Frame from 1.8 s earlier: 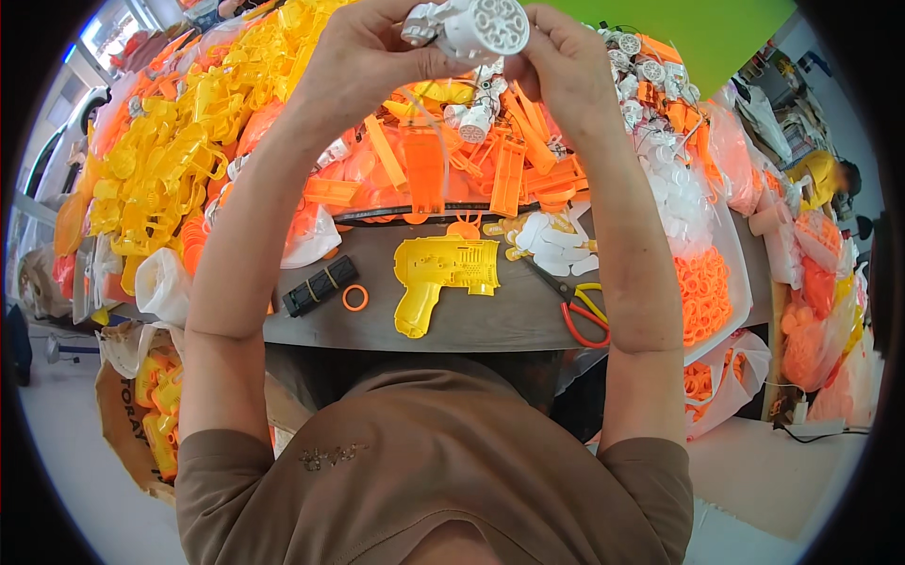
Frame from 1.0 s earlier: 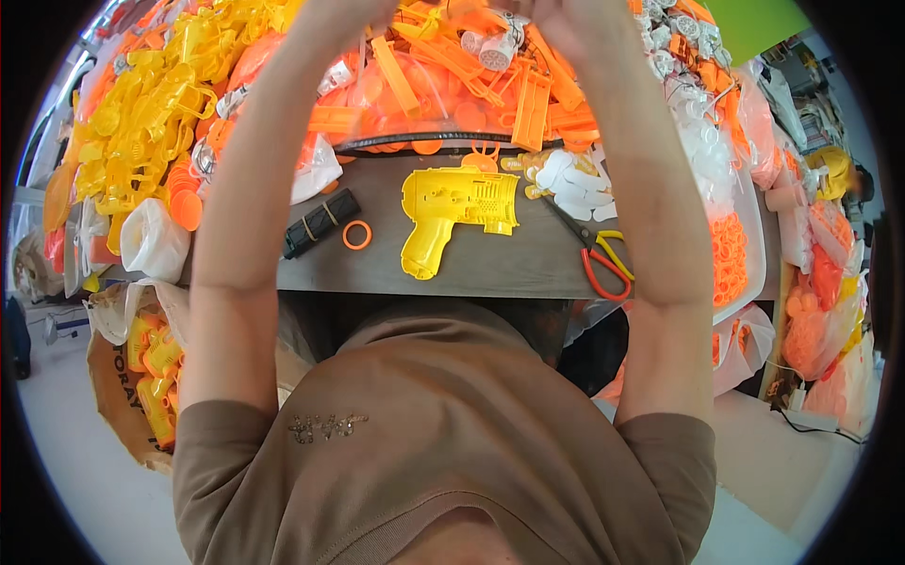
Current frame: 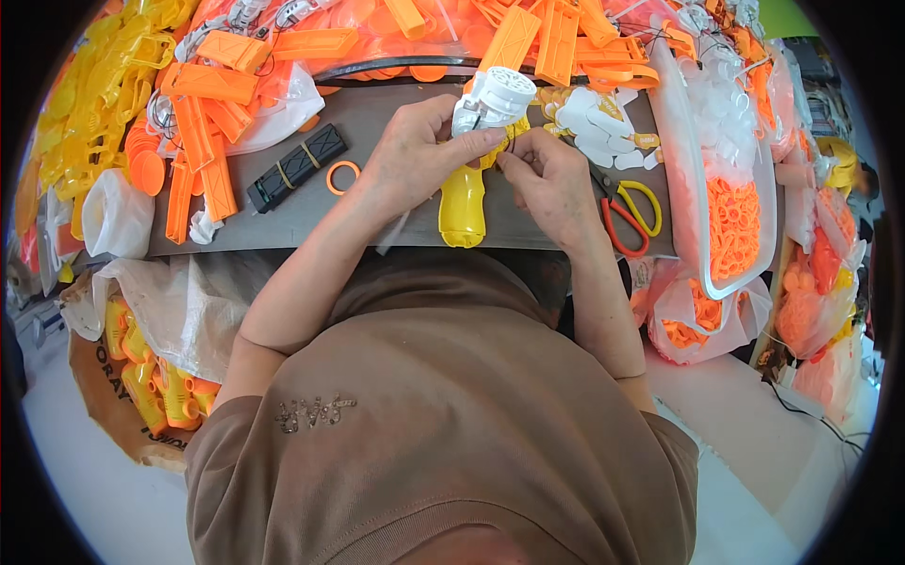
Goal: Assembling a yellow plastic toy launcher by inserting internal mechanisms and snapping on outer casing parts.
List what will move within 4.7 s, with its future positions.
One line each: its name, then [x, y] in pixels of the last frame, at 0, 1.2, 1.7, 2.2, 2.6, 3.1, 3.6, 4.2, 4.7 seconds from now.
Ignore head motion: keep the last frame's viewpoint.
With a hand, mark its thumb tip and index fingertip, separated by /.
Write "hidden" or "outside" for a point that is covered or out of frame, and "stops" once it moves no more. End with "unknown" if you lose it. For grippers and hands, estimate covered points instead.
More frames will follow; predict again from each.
white motor mechanism with clear tube: [495, 100] [494, 88] [497, 92] [508, 94] [507, 99] [515, 117] [528, 116] [531, 124] [536, 140]
yellow toy gun casing half: [467, 179] [461, 176] [456, 180] [461, 181] [468, 149] stops
orange battery compartment: [509, 41] [509, 41] [509, 41] [509, 41] [509, 41] [509, 41] [509, 41] [503, 47] [475, 101]
left hand: [499, 136]/[485, 133] [497, 118]/[471, 120] [494, 123]/[483, 113] [502, 128]/[479, 119] [500, 129]/[482, 107] [503, 143]/[481, 120] [492, 149]/[477, 105] [464, 66]/[509, 57] [432, 82]/[494, 77]
right hand: [501, 158]/[512, 162] [492, 149]/[505, 160] [491, 149]/[506, 158] [498, 143]/[505, 137] [504, 158]/[528, 129] [501, 176]/[494, 146] [526, 127]/[539, 91] [558, 123]/[551, 94] [571, 136]/[556, 111]

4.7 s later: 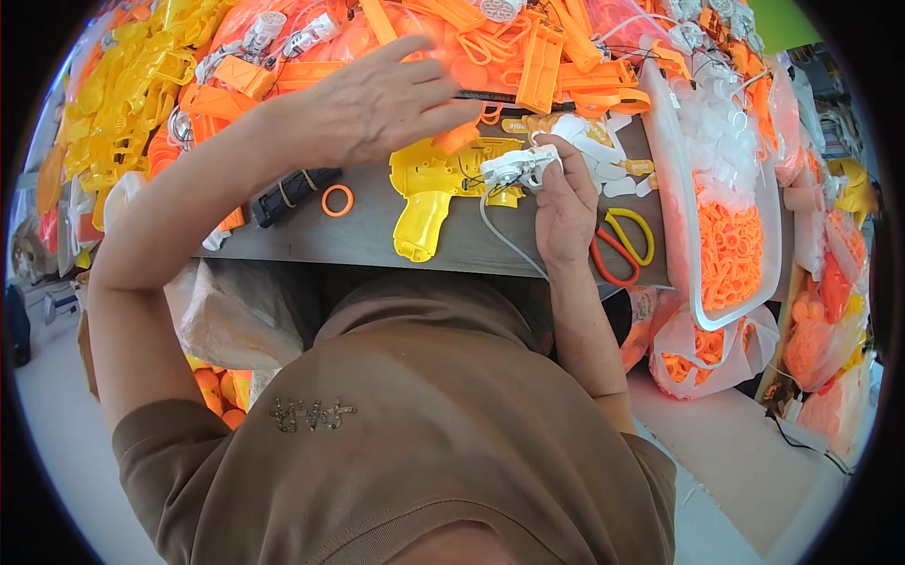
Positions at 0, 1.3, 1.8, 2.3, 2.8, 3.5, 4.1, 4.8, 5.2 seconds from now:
white motor mechanism with clear tube: [519, 167] hidden [493, 167] stops
orange battery compartment: [452, 130] [408, 151] [406, 153] [405, 155] [418, 154] [416, 143] [421, 148] [412, 164] [408, 168]
left hand: [415, 112]/[471, 105] [428, 173]/[426, 126] [429, 152]/[415, 131] [413, 171]/[437, 107] [426, 167]/[434, 141] [438, 150]/[432, 118] [437, 162]/[435, 117] [440, 151]/[433, 117] [417, 150]/[428, 113]

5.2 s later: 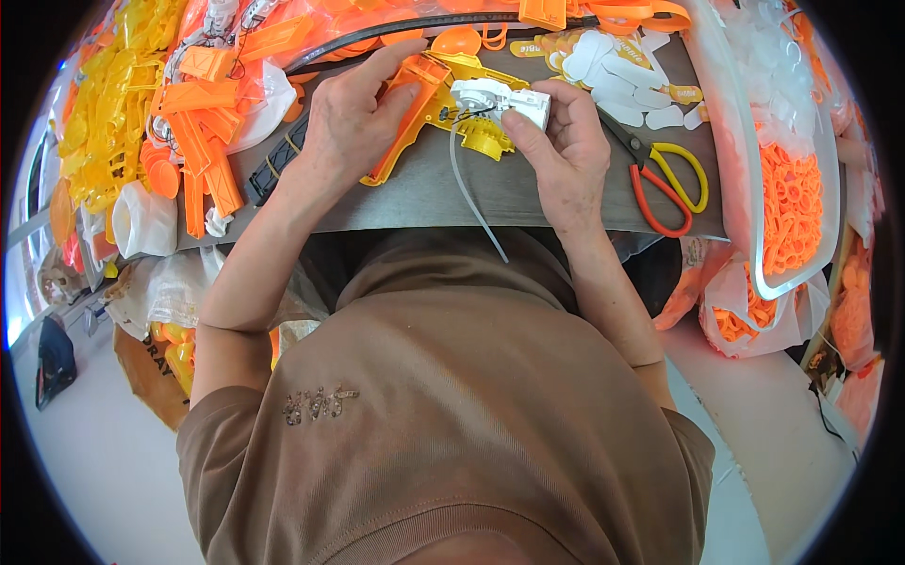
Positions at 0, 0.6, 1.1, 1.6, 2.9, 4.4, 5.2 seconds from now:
white motor mechanism with clear tube: [501, 103] [510, 93] [505, 89] [491, 90] [464, 105] [408, 59] [429, 70]
yellow toy gun casing half: [441, 107] [448, 98] [442, 113] [435, 78] [462, 141] [425, 110] [435, 118]
orange battery compartment: [404, 113] [422, 102] [422, 124] hidden [398, 124] [386, 172] [381, 182]
left hand: [413, 92]/[418, 48] [418, 96]/[426, 53] [457, 120]/[446, 86] [460, 123]/[450, 118] [440, 122]/[445, 65] [397, 104]/[395, 47] [407, 113]/[422, 49]
right hand: [510, 119]/[530, 88] [526, 105]/[534, 81] [523, 84]/[518, 76] [483, 93]/[515, 66] [478, 168]/[480, 78] [438, 138]/[448, 27] [422, 141]/[476, 39]

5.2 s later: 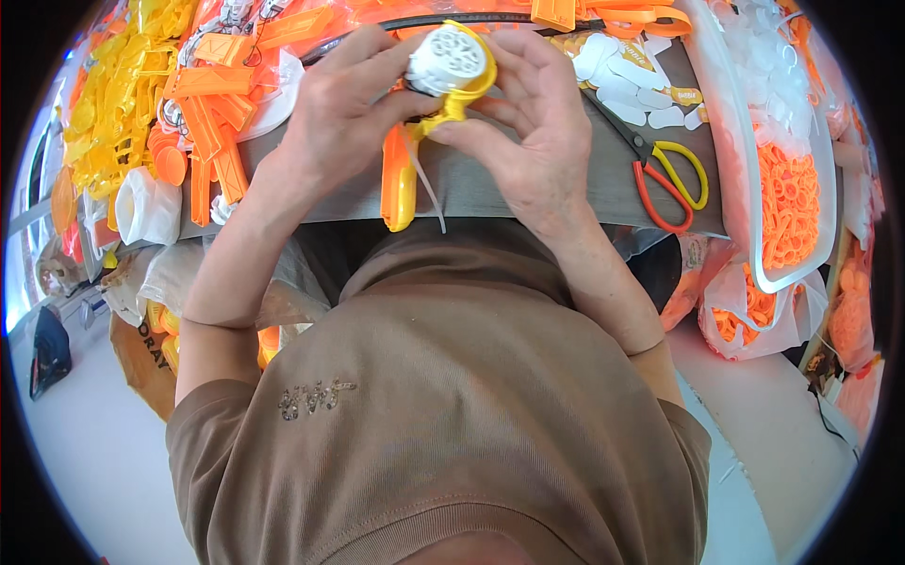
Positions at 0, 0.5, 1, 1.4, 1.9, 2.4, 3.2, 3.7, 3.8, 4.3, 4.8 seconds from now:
white motor mechanism with clear tube: [447, 61] [490, 64] stops
yellow toy gun casing half: [450, 107] [483, 96] [462, 91] [433, 82] stops
orange battery compartment: [393, 169] [420, 144] [426, 130] [420, 101] stops
scissors with red and yellow handles: [646, 160] [646, 160] [646, 160] [646, 160] [638, 175] [553, 275] [536, 267] [626, 179] [612, 155] [672, 167] [672, 167]
left hand: [421, 104]/[439, 42] [470, 87]/[479, 43] [431, 116]/[436, 67] [473, 246]/[471, 241] [497, 226]/[504, 237] [504, 232]/[511, 239] [516, 260]/[513, 260] [128, 193]/[127, 203] [128, 210]/[129, 218] [420, 190]/[451, 163] [446, 182]/[486, 159]
right hand: [437, 128]/[491, 35] [515, 112]/[535, 54] [456, 263]/[444, 235] [586, 242]/[584, 212] [671, 215]/[673, 172] [543, 309]/[549, 253] [529, 290]/[541, 251] [651, 193]/[644, 156] [645, 176]/[636, 138] [470, 237]/[458, 220] [480, 202]/[479, 186]

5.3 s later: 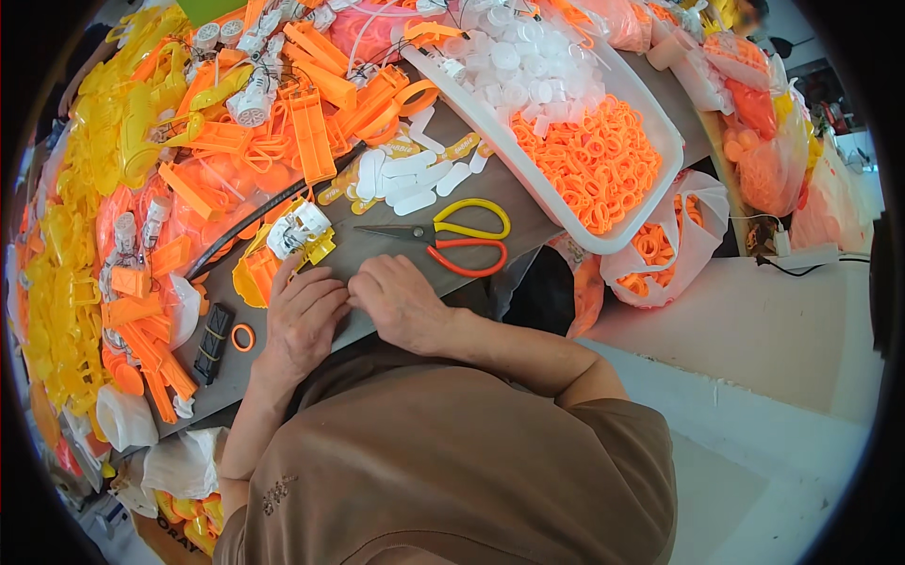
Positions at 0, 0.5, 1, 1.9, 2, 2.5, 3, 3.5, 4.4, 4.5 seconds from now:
translucent round plastic cap: hidden hidden [441, 179] [339, 243] [337, 241] [333, 246] [329, 263] [340, 284] [319, 248] [315, 254]
left hand: [337, 309]/[345, 289] [355, 246]/[349, 237] [333, 259]/[330, 255] [320, 272]/[319, 269] [317, 267]/[316, 264] [324, 269]/[324, 264] [328, 288]/[320, 263] [348, 295]/[338, 268] [319, 276]/[305, 242] [315, 275]/[301, 244]
right hand: [355, 305]/[359, 295] [538, 124]/[560, 132] [462, 190]/[448, 189] [355, 242]/[333, 224] [350, 243]/[329, 213] [340, 258]/[321, 219] [332, 281]/[318, 239] [350, 282]/[345, 277] [329, 250]/[333, 261] [327, 256]/[332, 270]

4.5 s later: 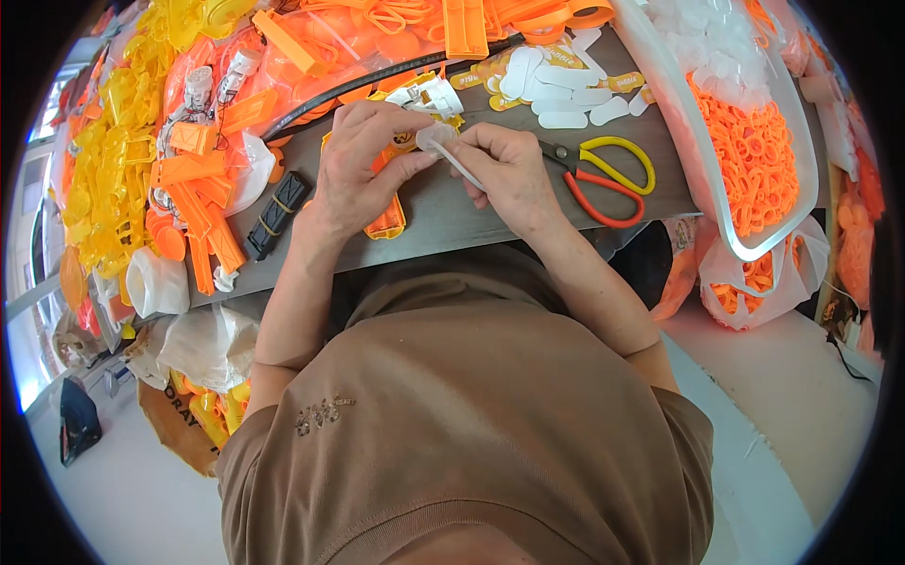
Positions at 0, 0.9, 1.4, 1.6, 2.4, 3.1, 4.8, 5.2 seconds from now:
yellow toy gun casing half: [393, 147] [393, 147] [435, 151] [434, 151] [428, 148] [417, 149] [408, 141] [408, 141]
orange battery compartment: [386, 191] [386, 191] [386, 191] [386, 191] [386, 191] [386, 191] [410, 186] [409, 184]
translucent round plastic cap: [436, 138] [439, 144] [447, 139] [446, 140] [443, 134] [430, 131] [469, 130] [469, 130]
left hand: [430, 162]/[425, 122] [434, 155]/[451, 124] [447, 143]/[454, 129] [445, 140]/[455, 127] [438, 134]/[452, 118] [425, 139]/[441, 114] [420, 182]/[370, 121] [412, 182]/[367, 128]
right hand: [449, 145]/[449, 163] [486, 156]/[479, 133] [474, 167]/[463, 138] [472, 173]/[461, 138] [461, 181]/[455, 130] [452, 196]/[450, 127] [737, 171]/[740, 166] [760, 147]/[760, 146]

